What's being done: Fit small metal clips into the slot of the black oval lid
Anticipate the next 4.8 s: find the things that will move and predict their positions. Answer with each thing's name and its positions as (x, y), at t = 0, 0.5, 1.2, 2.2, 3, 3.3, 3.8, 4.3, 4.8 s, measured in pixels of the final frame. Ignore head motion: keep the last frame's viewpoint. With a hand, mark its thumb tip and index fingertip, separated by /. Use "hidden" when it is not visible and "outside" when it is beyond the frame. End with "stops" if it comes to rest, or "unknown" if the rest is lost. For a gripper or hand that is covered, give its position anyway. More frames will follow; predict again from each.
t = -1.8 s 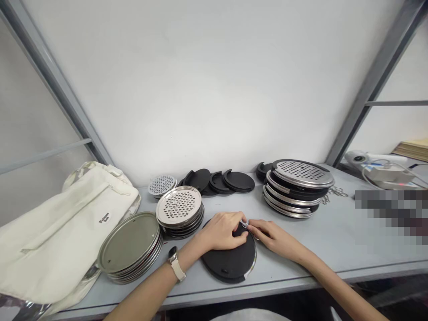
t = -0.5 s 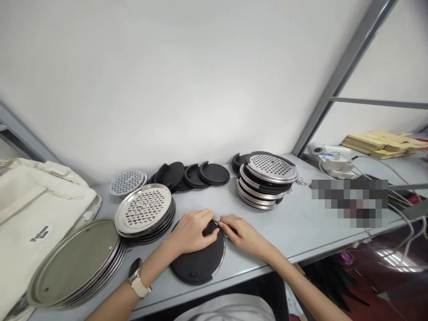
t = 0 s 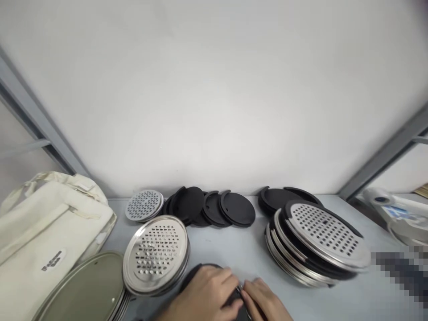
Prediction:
black oval lid with metal rim: (213, 305) (209, 301) outside outside outside outside outside outside (208, 318)
left hand: (238, 302)/(231, 294) (235, 302)/(231, 291) (234, 299)/(233, 292) (236, 304)/(235, 296) (236, 304)/(238, 291) (237, 304)/(241, 289) (237, 306)/(245, 293) (236, 303)/(243, 289) (233, 294)/(230, 284)
right hand: (242, 293)/(244, 307) (241, 288)/(243, 307) (241, 290)/(246, 309) (245, 297)/(253, 316) (247, 295)/(254, 314) (245, 297)/(248, 311) (245, 299)/(243, 310) (244, 298)/(246, 311) (246, 297)/(251, 315)

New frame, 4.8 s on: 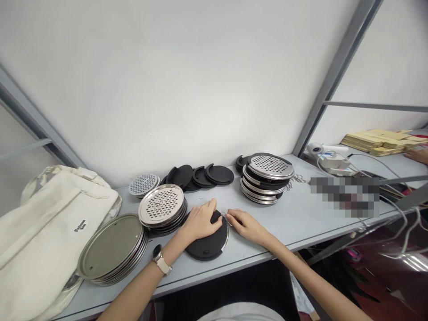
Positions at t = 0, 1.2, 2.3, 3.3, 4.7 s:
left hand: (219, 217)/(217, 213) (222, 223)/(222, 217) (222, 223)/(220, 219) (221, 221)/(216, 220) (222, 225)/(219, 221)

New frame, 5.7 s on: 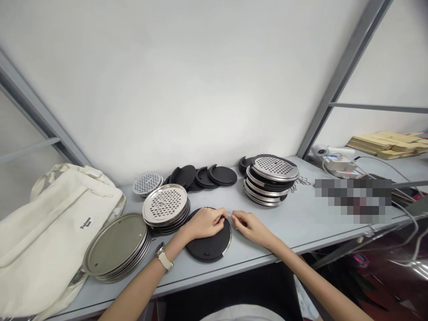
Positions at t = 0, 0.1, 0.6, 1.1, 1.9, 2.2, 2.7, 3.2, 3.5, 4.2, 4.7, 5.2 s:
left hand: (223, 221)/(226, 220) (223, 221)/(225, 217) (224, 223)/(220, 220) (226, 225)/(223, 219) (225, 225)/(222, 220) (226, 225)/(225, 217) (225, 226)/(224, 220) (225, 225)/(223, 222) (225, 225)/(223, 221) (226, 224)/(225, 219) (223, 217)/(223, 212) (224, 222)/(220, 221)

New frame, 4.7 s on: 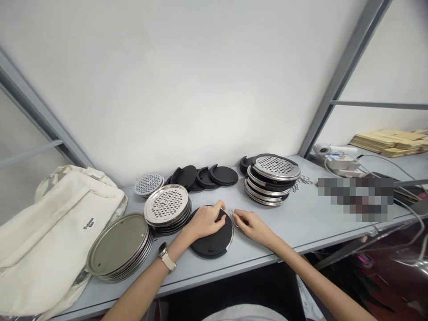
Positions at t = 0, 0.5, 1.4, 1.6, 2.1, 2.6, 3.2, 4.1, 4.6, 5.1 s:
left hand: (224, 217)/(224, 212) (225, 222)/(221, 221) (227, 224)/(227, 212) (228, 224)/(226, 216) (228, 223)/(225, 220) (228, 223)/(225, 219) (224, 219)/(220, 216) (228, 225)/(226, 218) (226, 226)/(224, 222) (228, 227)/(224, 224)

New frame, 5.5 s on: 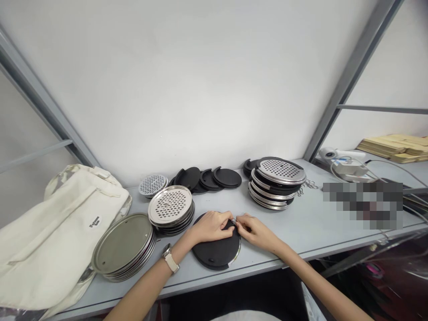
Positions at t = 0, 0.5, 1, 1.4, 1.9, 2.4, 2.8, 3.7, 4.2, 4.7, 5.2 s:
left hand: (231, 229)/(228, 227) (227, 222)/(232, 222) (228, 223)/(223, 221) (231, 229)/(226, 227) (231, 228)/(231, 218) (231, 228)/(227, 224) (230, 229)/(228, 224) (227, 224)/(229, 222) (230, 225)/(224, 222) (231, 229)/(228, 228) (230, 228)/(230, 220)

